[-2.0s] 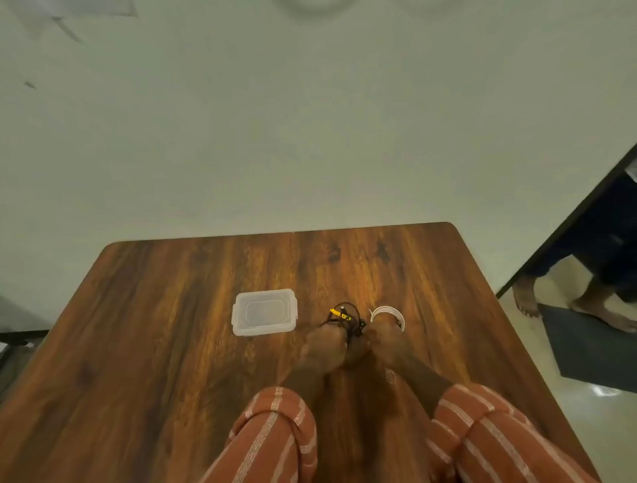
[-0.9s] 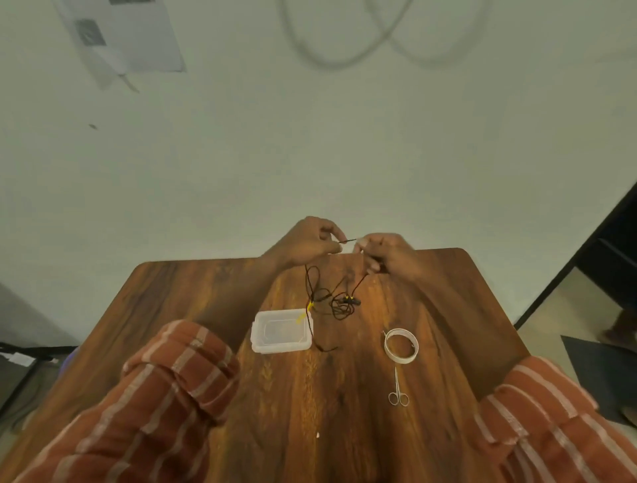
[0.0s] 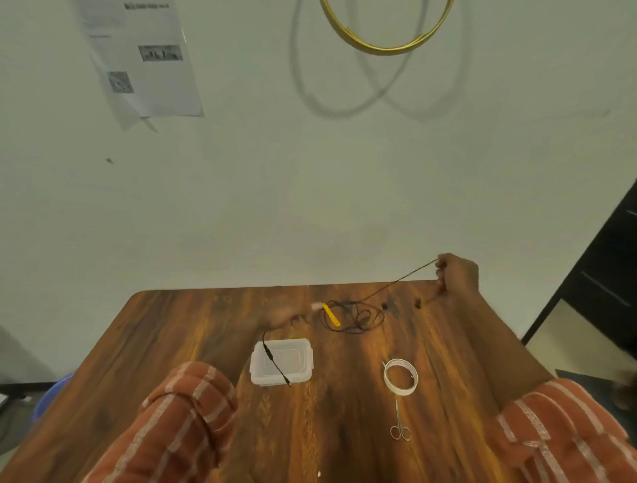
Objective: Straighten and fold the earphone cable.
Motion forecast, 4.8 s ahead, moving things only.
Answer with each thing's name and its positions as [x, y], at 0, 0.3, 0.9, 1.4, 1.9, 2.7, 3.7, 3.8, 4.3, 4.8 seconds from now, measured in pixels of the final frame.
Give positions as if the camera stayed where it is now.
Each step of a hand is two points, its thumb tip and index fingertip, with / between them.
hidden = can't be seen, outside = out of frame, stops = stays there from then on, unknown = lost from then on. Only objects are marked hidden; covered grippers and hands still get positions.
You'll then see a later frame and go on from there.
black earphones with yellow tag: [348, 315] [328, 365] [378, 279] [321, 196] [307, 198] [330, 210] [333, 176] [305, 164] [273, 170] [316, 156]
left hand: [319, 310]/[308, 324] [340, 256]/[326, 270] [153, 91]/[158, 119] [297, 165]/[294, 163] [285, 122]/[285, 148] [127, 33]/[140, 47] [222, 112]/[229, 107] [196, 90]/[201, 83] [157, 34]/[162, 51] [293, 99]/[310, 93]
right hand: [438, 262]/[436, 270] [370, 280]/[374, 273] [368, 240]/[368, 255] [304, 159]/[297, 167] [355, 147]/[352, 155] [387, 219]/[390, 227] [397, 214]/[394, 218] [402, 221]/[400, 230] [429, 235]/[433, 251] [361, 193]/[379, 181]

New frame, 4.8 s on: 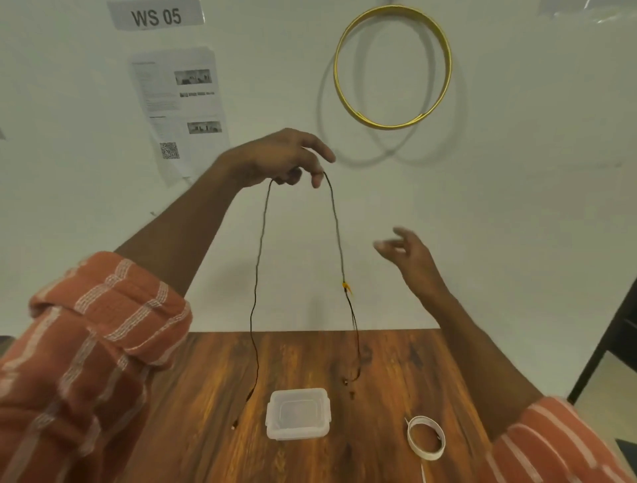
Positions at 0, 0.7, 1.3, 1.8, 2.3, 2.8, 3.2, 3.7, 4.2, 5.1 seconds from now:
black earphones with yellow tag: [333, 214] [346, 202] [345, 295] [396, 293] [307, 341] [313, 343] [383, 303] [301, 282] [347, 236] [354, 254]
left hand: [314, 170]/[328, 163] [211, 211]/[204, 228] [299, 217]/[299, 235] [279, 279]/[284, 290] [287, 265]/[297, 273] [246, 179]/[262, 170] [306, 271]/[328, 278] [231, 150]/[251, 148] [320, 274]/[343, 280] [331, 279]/[352, 281]
right hand: [375, 247]/[393, 234] [416, 200]/[412, 212] [339, 198]/[340, 219] [414, 206]/[400, 221] [326, 231]/[322, 253] [300, 318]/[289, 334] [346, 211]/[339, 229] [314, 307]/[305, 320] [374, 190]/[363, 208] [397, 202]/[384, 213]

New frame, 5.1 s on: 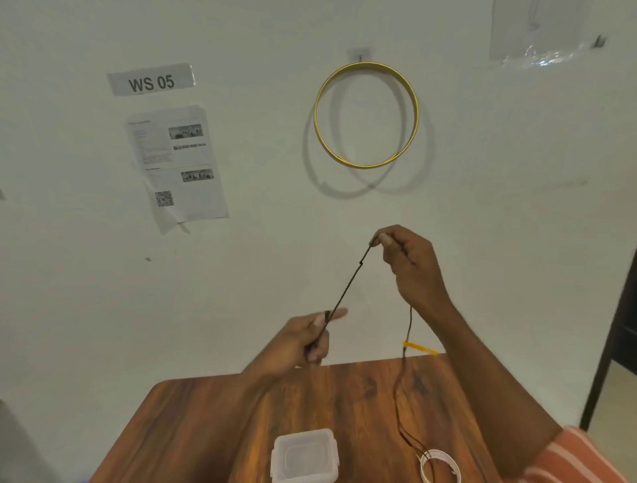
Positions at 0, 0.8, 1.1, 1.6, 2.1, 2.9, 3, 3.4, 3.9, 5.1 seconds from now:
black earphones with yellow tag: [346, 289] [314, 279] [334, 308] [264, 215] [280, 199] [297, 271] [276, 270] [297, 321] [329, 367] [340, 426]
left hand: [326, 315]/[347, 315] [300, 246]/[308, 244] [324, 296]/[361, 305] [246, 149]/[269, 151] [267, 134]/[288, 137] [273, 246]/[309, 244] [256, 228]/[284, 228] [305, 299]/[314, 316] [313, 330]/[323, 364] [336, 385]/[327, 413]
right hand: [382, 236]/[371, 248] [353, 279]/[341, 292] [352, 231]/[348, 249] [298, 351]/[300, 356] [270, 300]/[275, 285] [323, 312]/[317, 328] [320, 343]/[313, 353] [349, 308]/[340, 319] [341, 330]/[336, 346] [333, 393]/[319, 395]

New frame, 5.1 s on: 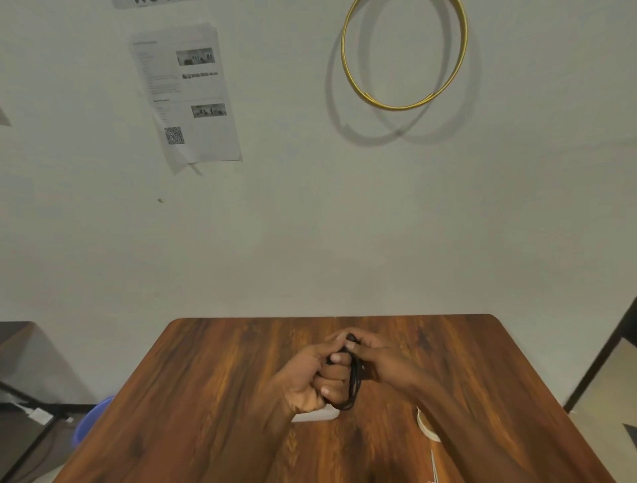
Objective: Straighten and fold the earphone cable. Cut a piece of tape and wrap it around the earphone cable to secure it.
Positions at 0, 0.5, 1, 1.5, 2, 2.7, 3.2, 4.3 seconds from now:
black earphones with yellow tag: [348, 372] [342, 389] [345, 406] [345, 435] [358, 442] [352, 459] [349, 451] [354, 456]
left hand: [346, 334]/[336, 360] [349, 350]/[341, 376] [347, 365]/[347, 392] [340, 416]/[343, 433] [352, 421]/[356, 417] [350, 446]/[351, 443] [343, 448]/[345, 447] [341, 446]/[338, 431]
right hand: [343, 342]/[328, 343] [340, 375]/[337, 369] [338, 384]/[340, 386] [345, 413]/[337, 416] [360, 412]/[345, 420] [357, 451]/[355, 444] [357, 449]/[353, 442] [406, 435]/[412, 425]

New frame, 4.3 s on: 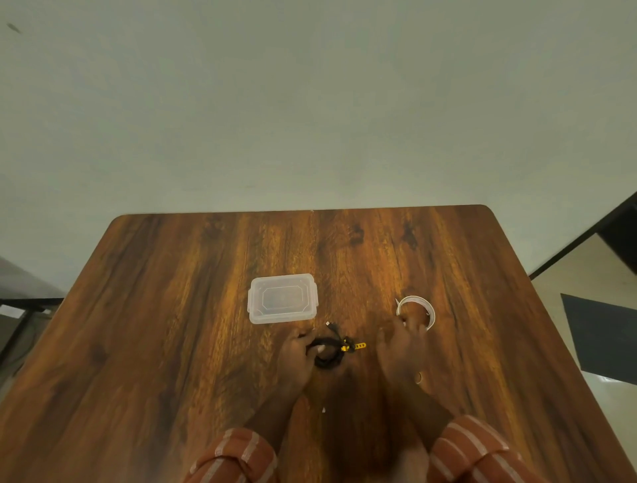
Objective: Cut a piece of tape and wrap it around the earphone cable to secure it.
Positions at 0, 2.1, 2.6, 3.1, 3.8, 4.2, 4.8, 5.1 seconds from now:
white tape roll: [415, 314] hidden hidden [346, 308] [343, 273] [345, 266] [351, 262] [351, 268]
small metal scissors: [419, 376] hidden hidden [395, 356] [350, 321] [337, 324] [330, 308] [329, 308]

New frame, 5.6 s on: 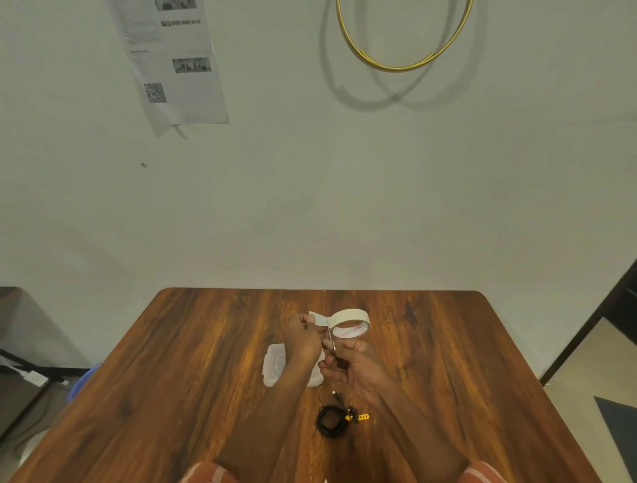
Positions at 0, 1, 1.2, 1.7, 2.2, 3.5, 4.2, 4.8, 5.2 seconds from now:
black earphones with yellow tag: [336, 419] [336, 419] [336, 419] [336, 419] [336, 419] [338, 416] [332, 391] [325, 374] [320, 358]
white tape roll: [349, 323] [366, 369] [371, 362] [380, 368] [391, 373] stops
small metal scissors: [331, 344] [406, 412] stops
piece of white tape: hidden [342, 355] [348, 347] [338, 331] [349, 344] [367, 408] [346, 398] [330, 364] [328, 344]
left hand: [307, 317]/[313, 319] [338, 359]/[337, 351] [343, 350]/[343, 345] [332, 327]/[335, 324] [343, 340]/[345, 342] [327, 403]/[323, 399] [332, 378]/[336, 376] [325, 366]/[332, 360] [317, 348]/[327, 340]
right hand: [327, 343]/[319, 349] [401, 400]/[410, 400] [379, 368]/[391, 348] [376, 363]/[375, 362] [389, 385]/[386, 381] [363, 412]/[367, 412] [342, 402]/[344, 399] [330, 364]/[323, 365] [330, 360]/[325, 347]

